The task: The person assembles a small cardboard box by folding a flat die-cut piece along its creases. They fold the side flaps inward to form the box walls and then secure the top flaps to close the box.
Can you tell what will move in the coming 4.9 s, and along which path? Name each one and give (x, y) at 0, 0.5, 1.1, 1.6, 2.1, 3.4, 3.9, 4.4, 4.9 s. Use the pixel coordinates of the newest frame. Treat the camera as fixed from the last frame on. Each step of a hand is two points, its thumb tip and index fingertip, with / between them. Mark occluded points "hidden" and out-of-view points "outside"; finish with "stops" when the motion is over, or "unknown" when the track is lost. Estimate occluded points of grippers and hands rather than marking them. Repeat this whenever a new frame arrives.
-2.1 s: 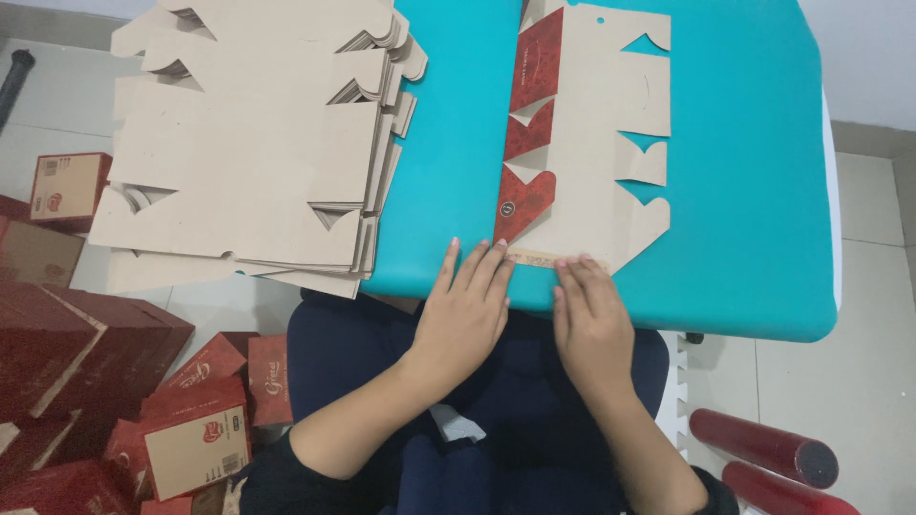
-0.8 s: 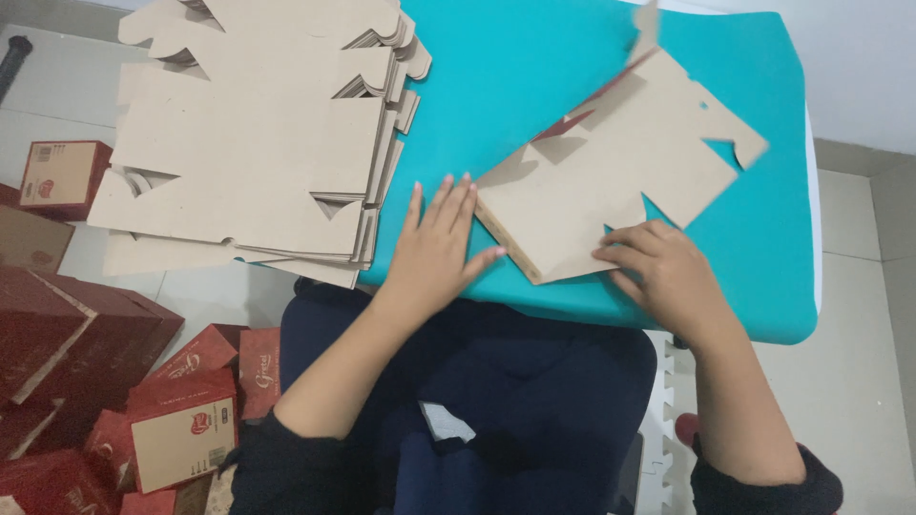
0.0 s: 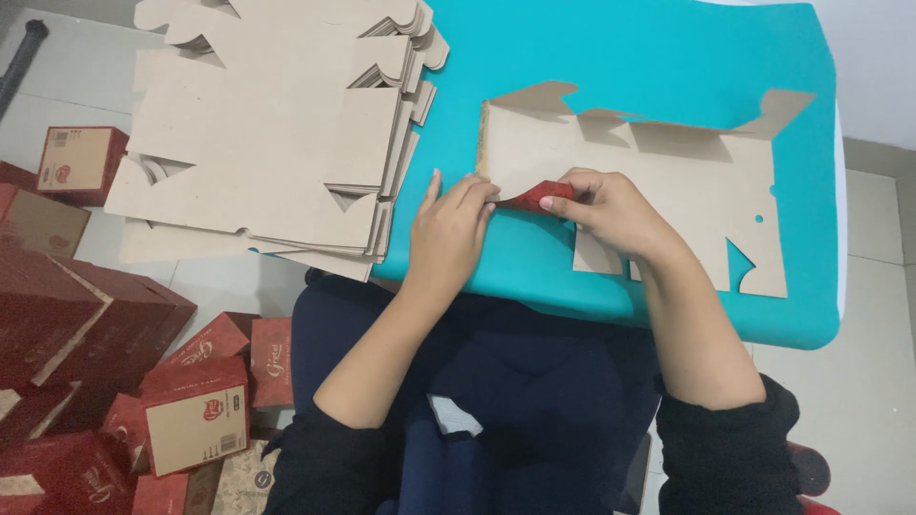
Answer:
red and tan die-cut cardboard box: (637, 183) (641, 188) (636, 186) (641, 184) (640, 185) (633, 174) (632, 172) (633, 173) (606, 170)
left hand: (494, 206)/(498, 193) (483, 193)/(476, 173) (476, 183)/(475, 172) (491, 200)/(497, 191) (509, 221)/(506, 180) (552, 240)/(572, 201) (562, 240)/(568, 206) (568, 234)/(568, 199) (529, 217)/(523, 184)
right hand: (547, 200)/(545, 202) (544, 183)/(553, 164) (518, 217)/(502, 198) (544, 217)/(533, 210) (565, 232)/(547, 209) (643, 230)/(645, 182) (600, 241)/(590, 208) (615, 272)/(631, 210) (610, 288)/(622, 238)

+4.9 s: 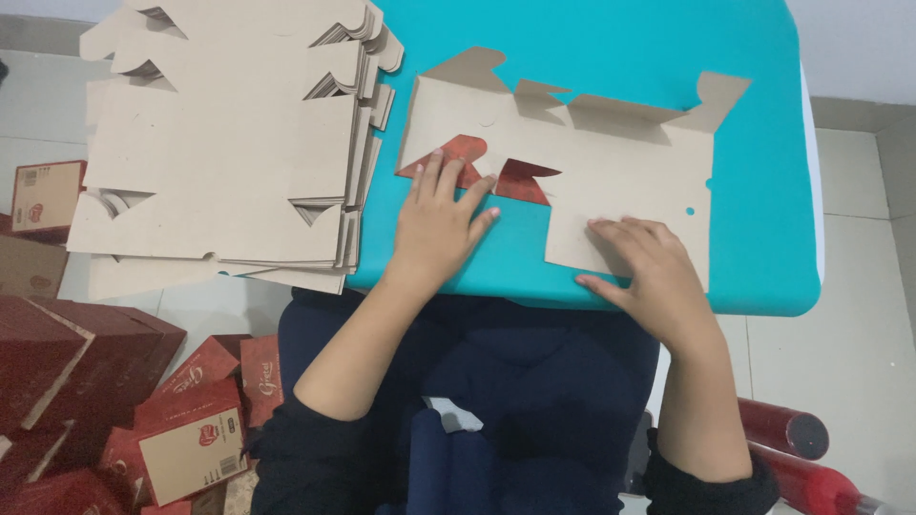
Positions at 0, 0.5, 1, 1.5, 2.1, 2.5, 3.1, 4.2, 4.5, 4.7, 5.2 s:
red and tan die-cut cardboard box: (570, 157) (563, 157) (561, 149) (563, 146) (565, 143) (562, 142) (565, 139) (570, 82) (560, 56) (560, 54) (555, 62)
left hand: (498, 212)/(490, 179) (524, 238)/(538, 194) (527, 227)/(534, 181) (534, 228)/(555, 192) (531, 226)/(558, 191) (530, 224)/(559, 188) (532, 224)/(561, 186) (560, 172)/(540, 120) (562, 126)/(543, 74) (584, 103)/(584, 47) (575, 111)/(582, 94)
right hand: (585, 276)/(592, 225) (595, 265)/(600, 231) (639, 213)/(659, 189) (547, 228)/(555, 202) (532, 248)/(553, 212) (668, 307)/(698, 264) (694, 231)/(726, 221) (671, 158)/(676, 151) (661, 96)/(668, 70) (655, 99)/(655, 89) (637, 111)/(640, 99)

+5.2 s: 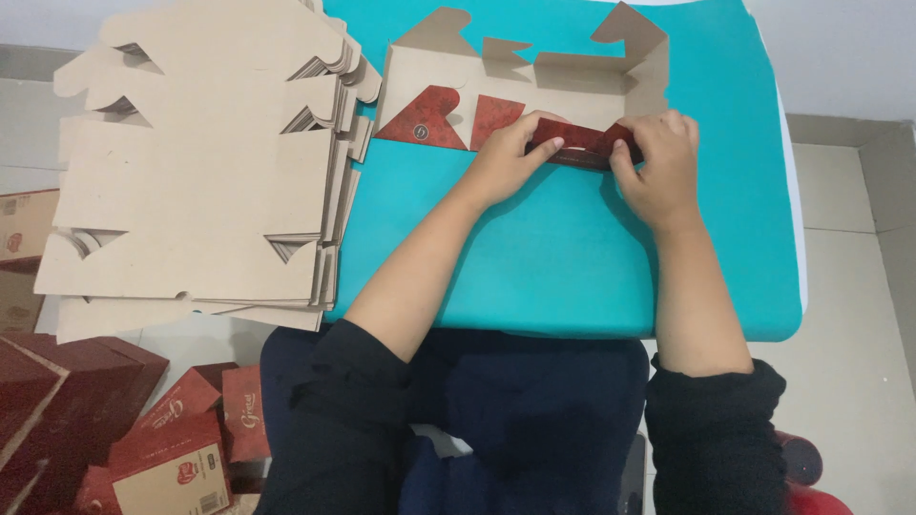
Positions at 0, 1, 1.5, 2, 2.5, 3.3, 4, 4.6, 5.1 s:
red and tan die-cut cardboard box: (532, 94) (524, 95) (538, 79) (545, 81) (542, 85) (566, 96) (557, 145) (563, 140) (581, 102)
left hand: (554, 142)/(561, 125) (495, 123)/(482, 87) (511, 98)/(510, 93) (546, 120)/(556, 113) (540, 115)/(548, 99) (552, 143)/(563, 139) (501, 103)/(529, 124) (474, 71)/(505, 74) (567, 174)/(577, 114)
right hand: (616, 142)/(618, 130) (610, 129)/(599, 115) (615, 121)/(608, 105) (599, 133)/(584, 128) (592, 137)/(580, 128) (659, 123)/(665, 99) (642, 134)/(611, 105) (611, 159)/(583, 135) (609, 147)/(594, 132)

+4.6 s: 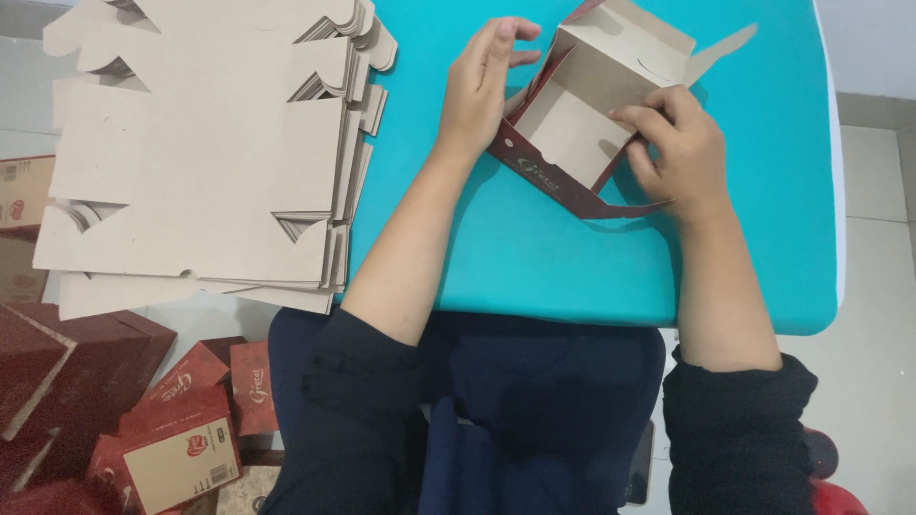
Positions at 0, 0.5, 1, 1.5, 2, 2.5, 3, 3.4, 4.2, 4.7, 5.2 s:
red and tan die-cut cardboard box: (594, 114) (618, 72) (616, 72) (620, 66) (619, 66) (618, 69) (607, 90) (592, 133) stops
left hand: (504, 33)/(536, 38) (597, 152)/(614, 85) (578, 118)/(580, 101) (577, 121)/(581, 105) (576, 101)/(565, 102) (584, 107)/(577, 113) (520, 41)/(533, 30) (536, 62)/(552, 71) (550, 51)/(527, 15) (535, 41)/outside (560, 61)/(560, 3)
right hand: (646, 137)/(617, 109) (644, 123)/(630, 106) (659, 95)/(659, 92) (623, 114)/(617, 102) (613, 122)/(608, 93) (630, 119)/(610, 91) (657, 112)/(646, 138) (695, 108)/(654, 126) (669, 98)/(695, 86) (671, 104)/(706, 59) (720, 98)/(709, 56)

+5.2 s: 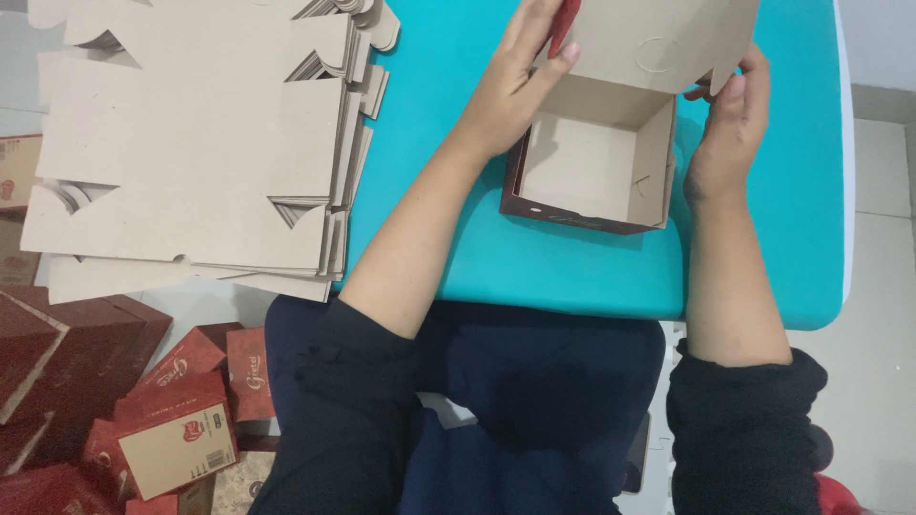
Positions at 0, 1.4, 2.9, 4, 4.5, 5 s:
red and tan die-cut cardboard box: (604, 122) (601, 114) (619, 93) (614, 96) (616, 99) (638, 118)
left hand: (570, 44)/outside (548, 60)/outside (540, 66)/(569, 5) (548, 63)/(569, 11) (563, 100)/(570, 25) (569, 77)/(568, 45)
right hand: (737, 86)/(726, 41) (702, 91)/(713, 58) (702, 70)/(708, 34) (699, 123)/(694, 68) (695, 123)/(690, 75) (754, 110)/(727, 66)

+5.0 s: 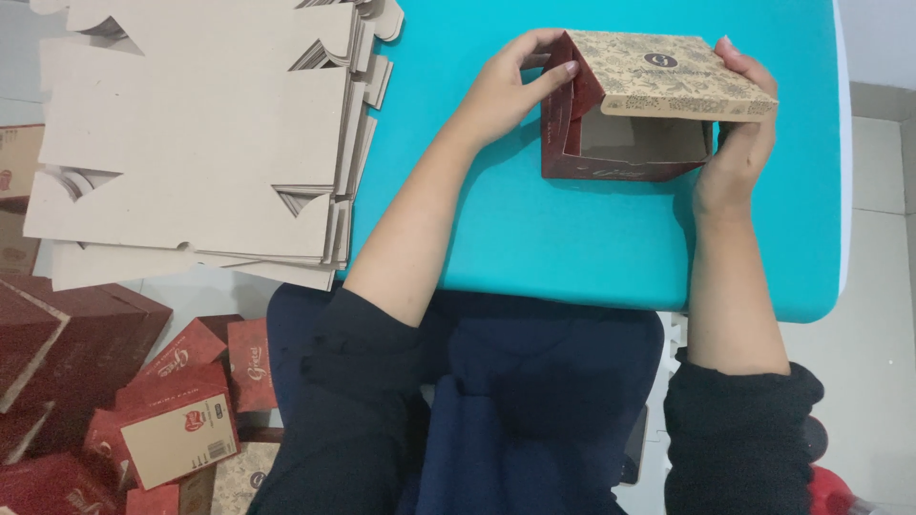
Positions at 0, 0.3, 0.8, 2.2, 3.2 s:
red and tan die-cut cardboard box: (641, 107) (634, 109) (633, 110) (630, 91) (624, 90)
left hand: (572, 66)/(571, 35) (555, 60)/(562, 37) (551, 53)/(559, 32) (602, 118)/(597, 16) (578, 80)/(564, 1)
right hand: (757, 99)/(730, 56) (743, 103)/(719, 61) (739, 104)/(715, 61) (735, 127)/(707, 60) (692, 119)/(703, 60)

